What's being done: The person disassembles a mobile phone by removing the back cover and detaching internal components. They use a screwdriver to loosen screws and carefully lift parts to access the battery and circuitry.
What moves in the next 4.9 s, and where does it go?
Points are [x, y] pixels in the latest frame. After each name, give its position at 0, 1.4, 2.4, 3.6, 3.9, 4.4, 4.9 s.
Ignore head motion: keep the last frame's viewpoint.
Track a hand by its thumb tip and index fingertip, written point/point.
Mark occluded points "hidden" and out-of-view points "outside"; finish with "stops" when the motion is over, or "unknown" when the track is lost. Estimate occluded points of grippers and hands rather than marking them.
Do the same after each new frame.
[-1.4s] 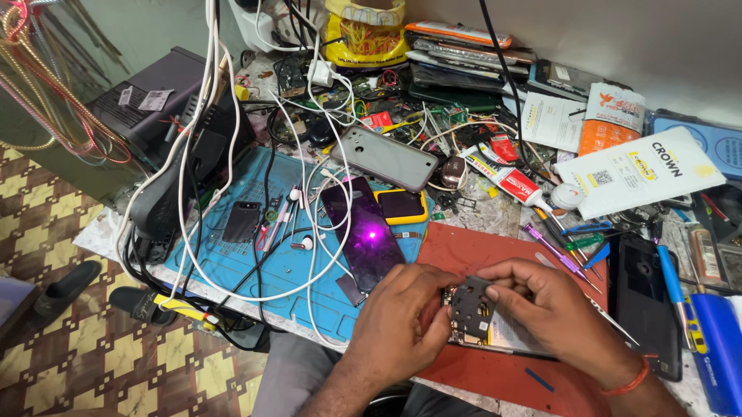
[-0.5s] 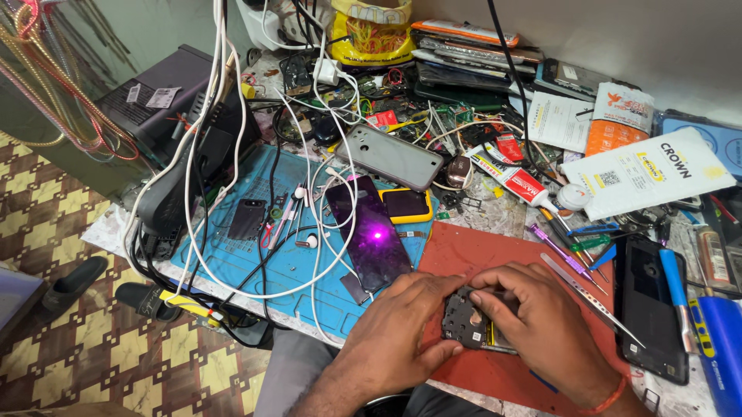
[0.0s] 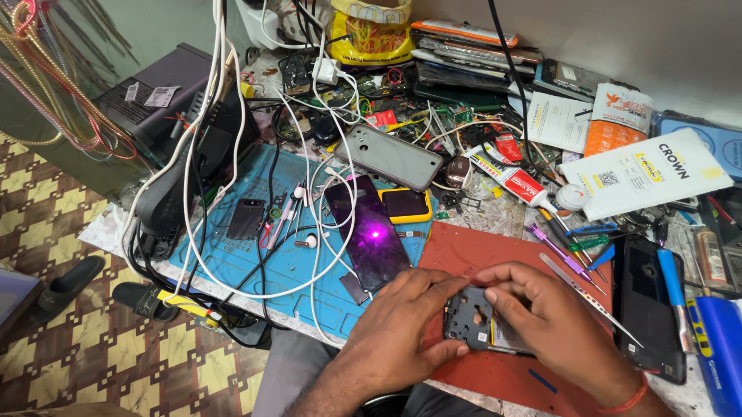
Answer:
left hand: [460, 354]/[464, 276] [466, 346]/[453, 282] [468, 348]/[467, 274] [464, 350]/[480, 313] [456, 352]/[460, 276] [454, 338]/[465, 276] [449, 342]/[451, 287]
right hand: [488, 294]/[473, 283] [511, 336]/[485, 309] [507, 341]/[485, 312] [489, 305]/[489, 285] [468, 329]/[483, 278] [468, 330]/[479, 278] [470, 335]/[468, 295]

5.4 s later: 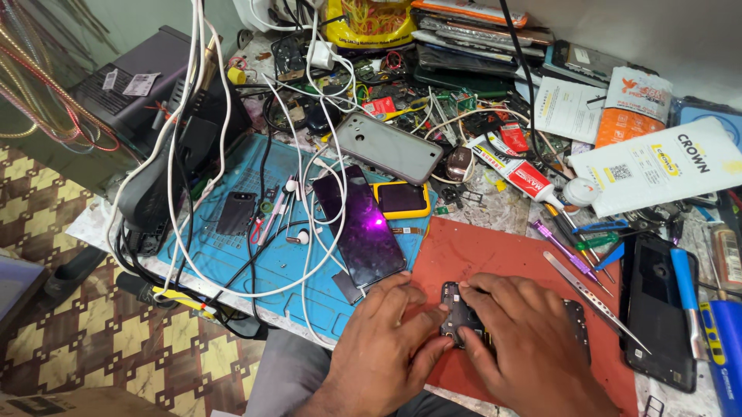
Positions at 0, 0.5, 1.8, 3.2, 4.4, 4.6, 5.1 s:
opened smartphone with exposed battery: [501, 321] [502, 320] [479, 328] [503, 320] [499, 322] stops
left hand: [448, 348]/[444, 312] [449, 346]/[443, 312] [445, 358]/[430, 346] [449, 342]/[436, 327] [445, 349]/[442, 333] [445, 351]/[443, 332] [442, 349]/[457, 330]
right hand: [468, 335]/[467, 290] [462, 327]/[456, 292] [452, 309]/[452, 297] [474, 329]/[461, 276] [477, 315]/[463, 277] [478, 313]/[466, 282] [486, 316]/[476, 277]

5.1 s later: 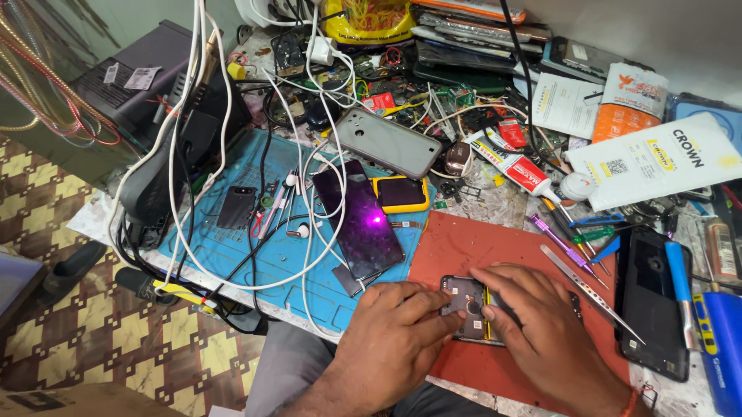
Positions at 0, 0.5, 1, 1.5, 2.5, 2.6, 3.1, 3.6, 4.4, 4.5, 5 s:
black plastic motherboard cover: [464, 307] [469, 308] [469, 309] [459, 314] [417, 281] [418, 280] [427, 282] [473, 283] [471, 291] stops
left hand: [444, 341]/[459, 322] [448, 343]/[461, 321] [447, 344]/[464, 319] [426, 337]/[443, 327] [409, 307]/[408, 296] [409, 307]/[408, 294] [414, 306]/[420, 294] [457, 294]/[467, 258] [447, 299]/[465, 257] [448, 299]/[467, 255] [443, 308]/[461, 258]
right hand: [487, 310]/[478, 271] [480, 334]/[481, 280] [481, 334]/[480, 284] [514, 305]/[502, 276] [497, 303]/[493, 292] [493, 314]/[487, 299] [485, 351]/[479, 302] [507, 309]/[505, 267] [482, 307]/[483, 263] stops

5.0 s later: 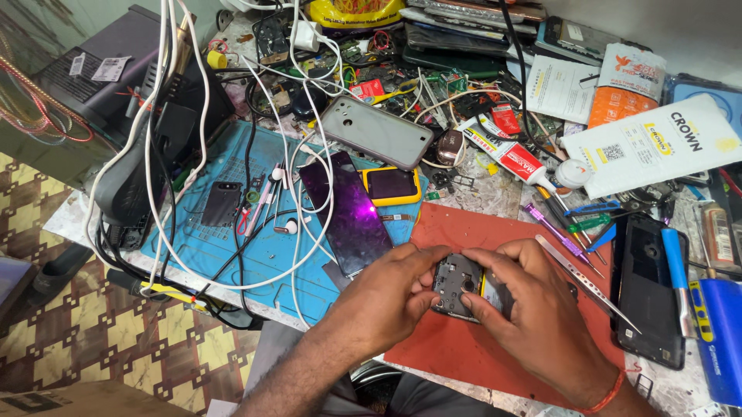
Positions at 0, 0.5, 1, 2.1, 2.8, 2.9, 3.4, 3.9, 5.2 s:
left hand: [431, 301]/[448, 250] [432, 304]/[453, 254] [436, 307]/[452, 252] [442, 312]/[452, 262] [441, 313]/[455, 256] [443, 312]/[454, 256] [439, 323]/[458, 281] [441, 320]/[458, 290] [436, 319]/[455, 287]
right hand: [466, 302]/[469, 253] [470, 305]/[469, 255] [478, 319]/[467, 290] [482, 319]/[473, 287] [473, 312]/[475, 264] [472, 322]/[476, 263] [486, 336]/[471, 309] [480, 240]/[478, 231] [495, 269]/[492, 257]

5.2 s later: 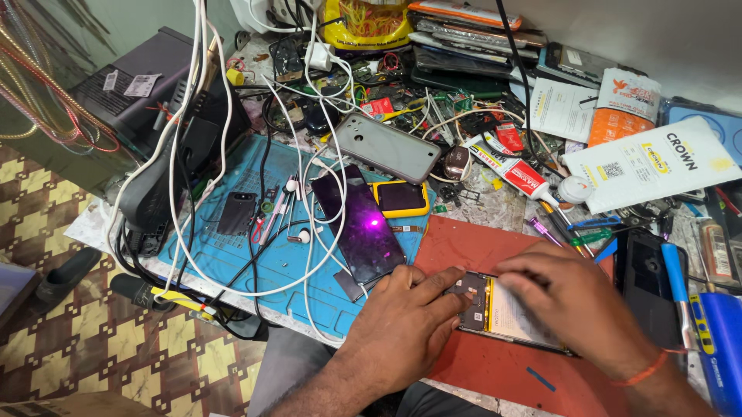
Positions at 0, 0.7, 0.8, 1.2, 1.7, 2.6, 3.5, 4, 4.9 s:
purple precision screwdriver: [550, 235] [565, 211] [556, 237] [525, 266] [511, 261] [512, 252] [513, 203] [487, 210] [469, 264]
right hand: [506, 281]/[502, 269] [563, 231]/[572, 216] [549, 246]/[585, 198] [508, 284]/[551, 236] [500, 283]/[521, 232] [499, 265]/[519, 208] [505, 213]/[506, 202] [482, 220]/[485, 213] [467, 274]/[459, 268]

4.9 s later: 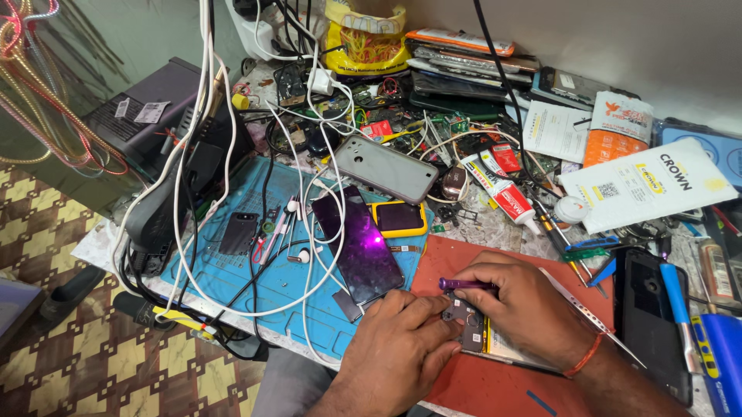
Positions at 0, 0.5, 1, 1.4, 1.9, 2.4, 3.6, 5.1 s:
purple precision screwdriver: [466, 284] [506, 258] [505, 268] [496, 271] [502, 270] [471, 256] [440, 260] [483, 325]
left hand: [453, 353]/[457, 329] [456, 353]/[459, 327] [456, 353]/[458, 327] [455, 352]/[458, 328] [456, 353]/[457, 329] [457, 351]/[457, 324] [450, 353]/[448, 333] [458, 356]/[452, 312]
right hand: [465, 295]/[457, 288] [488, 271]/[493, 241] [487, 282]/[515, 226] [480, 286]/[505, 231] [486, 285]/[515, 229] [462, 276]/[462, 225] [433, 269]/[433, 264] [490, 334]/[488, 313]

